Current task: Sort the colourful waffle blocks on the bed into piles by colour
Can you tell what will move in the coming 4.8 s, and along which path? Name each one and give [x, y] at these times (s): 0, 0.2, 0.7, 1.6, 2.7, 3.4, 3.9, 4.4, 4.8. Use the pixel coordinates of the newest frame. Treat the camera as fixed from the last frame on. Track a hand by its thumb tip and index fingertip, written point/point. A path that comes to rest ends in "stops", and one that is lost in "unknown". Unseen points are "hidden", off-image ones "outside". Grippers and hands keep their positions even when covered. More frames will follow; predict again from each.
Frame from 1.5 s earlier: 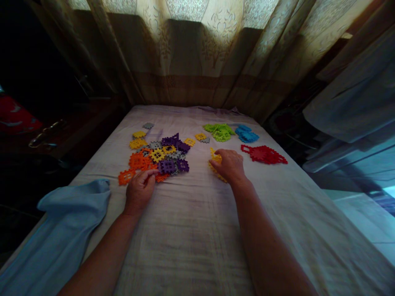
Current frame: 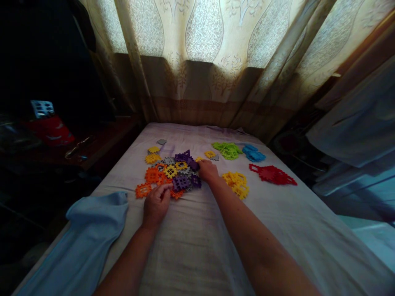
yellow square waffle block: [199, 160] [203, 164] [206, 172] [207, 173] hidden hidden hidden hidden hidden
yellow square waffle block: [210, 155] [210, 155] [210, 155] [210, 155] [210, 155] [208, 154] [242, 170] hidden hidden
left hand: [168, 190]/[172, 187] [167, 189]/[172, 186] [168, 189]/[171, 184] [168, 189]/[172, 186] [167, 190]/[172, 187] [167, 190]/[172, 188] [168, 189]/[172, 187] [163, 187]/[166, 182] [164, 178]/[162, 172]
right hand: [202, 168]/[198, 166] [204, 171]/[201, 169] [204, 176]/[208, 174] [207, 176]/[210, 173] [219, 163]/[221, 158] [207, 156]/[211, 153] [240, 173]/[243, 167] [261, 186]/[258, 183] [265, 190]/[258, 186]

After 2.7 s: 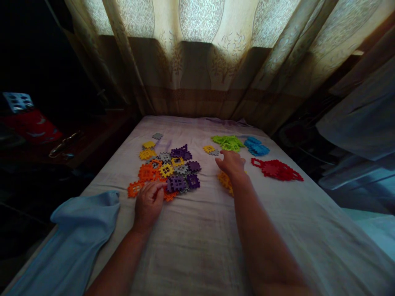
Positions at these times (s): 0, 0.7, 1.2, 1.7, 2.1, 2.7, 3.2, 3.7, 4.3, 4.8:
yellow square waffle block: [209, 150] [207, 149] [243, 166] hidden hidden hidden hidden hidden hidden hidden
yellow square waffle block: [166, 170] [166, 170] [166, 170] [166, 170] [166, 170] [166, 170] [167, 168] [181, 160] [226, 179] hidden
yellow open-frame waffle block: [177, 162] [177, 162] [177, 162] [177, 162] [177, 162] [177, 162] [177, 162] [177, 162] [177, 162] [189, 162]
left hand: [161, 189]/[166, 186] [161, 189]/[167, 186] [161, 189]/[166, 186] [156, 187]/[160, 181] [158, 176]/[156, 169] [168, 174]/[163, 165] [167, 174]/[161, 166] [183, 167]/[177, 156] [227, 187]/[220, 173] unknown
right hand: [217, 158]/[221, 153] [206, 151]/[209, 148] [240, 169]/[244, 162] [263, 184]/[260, 180] [267, 187]/[260, 182] [263, 185]/[257, 181] stops

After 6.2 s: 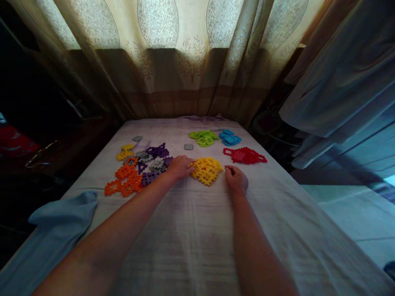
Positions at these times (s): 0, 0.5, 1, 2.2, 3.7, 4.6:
yellow waffle block: [122, 156] [122, 157] [122, 157] [190, 164] hidden hidden
yellow waffle block: [128, 154] [128, 154] [128, 154] [128, 154] [128, 154] [166, 150]
left hand: [192, 168]/[193, 163] [136, 156]/[138, 154] [123, 162]/[121, 158] [184, 170]/[186, 167] [126, 158]/[122, 158] [161, 151]/[159, 151]

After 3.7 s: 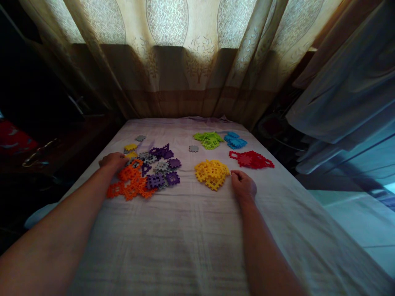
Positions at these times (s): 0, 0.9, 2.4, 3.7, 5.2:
yellow waffle block: [131, 155] [173, 152] hidden hidden hidden
yellow square waffle block: [130, 147] [130, 147] [132, 147] [215, 168] hidden
pile of yellow waffle blocks: [212, 173] [212, 173] [212, 173] [212, 173] [204, 171]
grey square waffle block: [193, 149] [193, 149] [193, 149] [193, 149] [173, 154]
left hand: [129, 159]/[125, 158] [167, 153]/[165, 153] [136, 149]/[132, 149] [211, 163]/[209, 156] [176, 155]/[175, 150]
right hand: [234, 174]/[231, 173] [233, 174]/[230, 172] [234, 174]/[230, 173] [232, 174]/[229, 172] [200, 183]/[203, 165]

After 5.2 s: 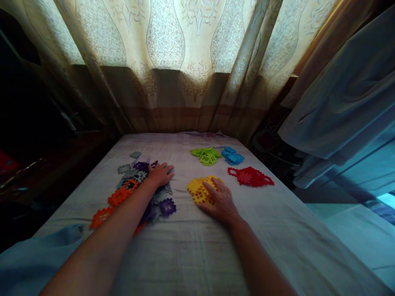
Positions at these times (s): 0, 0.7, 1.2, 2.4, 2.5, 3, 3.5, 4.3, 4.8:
pile of yellow waffle blocks: [204, 190] [181, 166] [175, 154] stops
grey square waffle block: [135, 155] [135, 155] [135, 155] [135, 155] [135, 155] [138, 158] [143, 163] [144, 164] [154, 175]
grey square waffle block: [170, 171] [162, 178] [163, 179] hidden hidden hidden hidden hidden hidden
grey square waffle block: [124, 169] [124, 169] [124, 169] [137, 170] [142, 173] hidden hidden hidden hidden
left hand: [173, 173]/[173, 167] [163, 180]/[165, 174] [164, 180]/[165, 175] [138, 171]/[139, 166] [143, 172]/[143, 169] [143, 160]/[139, 156] [149, 171]/[148, 168] [146, 167]/[141, 162] [149, 183]/[151, 179]
right hand: [200, 205]/[203, 183] [174, 174]/[179, 160] [168, 158]/[174, 149] [137, 167]/[139, 167] [143, 170]/[145, 170] [175, 180]/[173, 176] [176, 179]/[172, 177] [183, 194]/[179, 189] [182, 195]/[177, 190]

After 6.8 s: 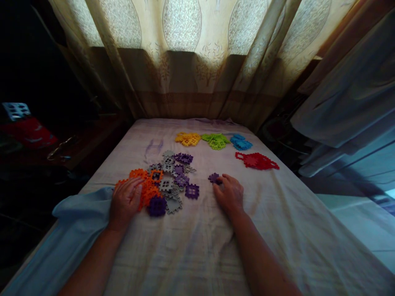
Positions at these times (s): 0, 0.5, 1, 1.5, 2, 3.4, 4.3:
purple window waffle block: [192, 191] [192, 191] [192, 192] [216, 178] stops
purple perforated waffle block: [181, 180] [181, 180] [181, 180] [181, 180] [181, 180] [190, 174] [220, 174]
left hand: [140, 186]/[145, 181] [138, 185]/[141, 181] [139, 185]/[142, 181] [139, 185]/[142, 180] [140, 186]/[143, 181] [142, 186]/[145, 181] [158, 217]/[159, 194]
right hand: [216, 184]/[216, 179] [190, 201]/[191, 190] [192, 197]/[192, 189] [217, 182]/[220, 178] [217, 183]/[219, 179] [191, 179]/[192, 173] [215, 172]/[214, 169]

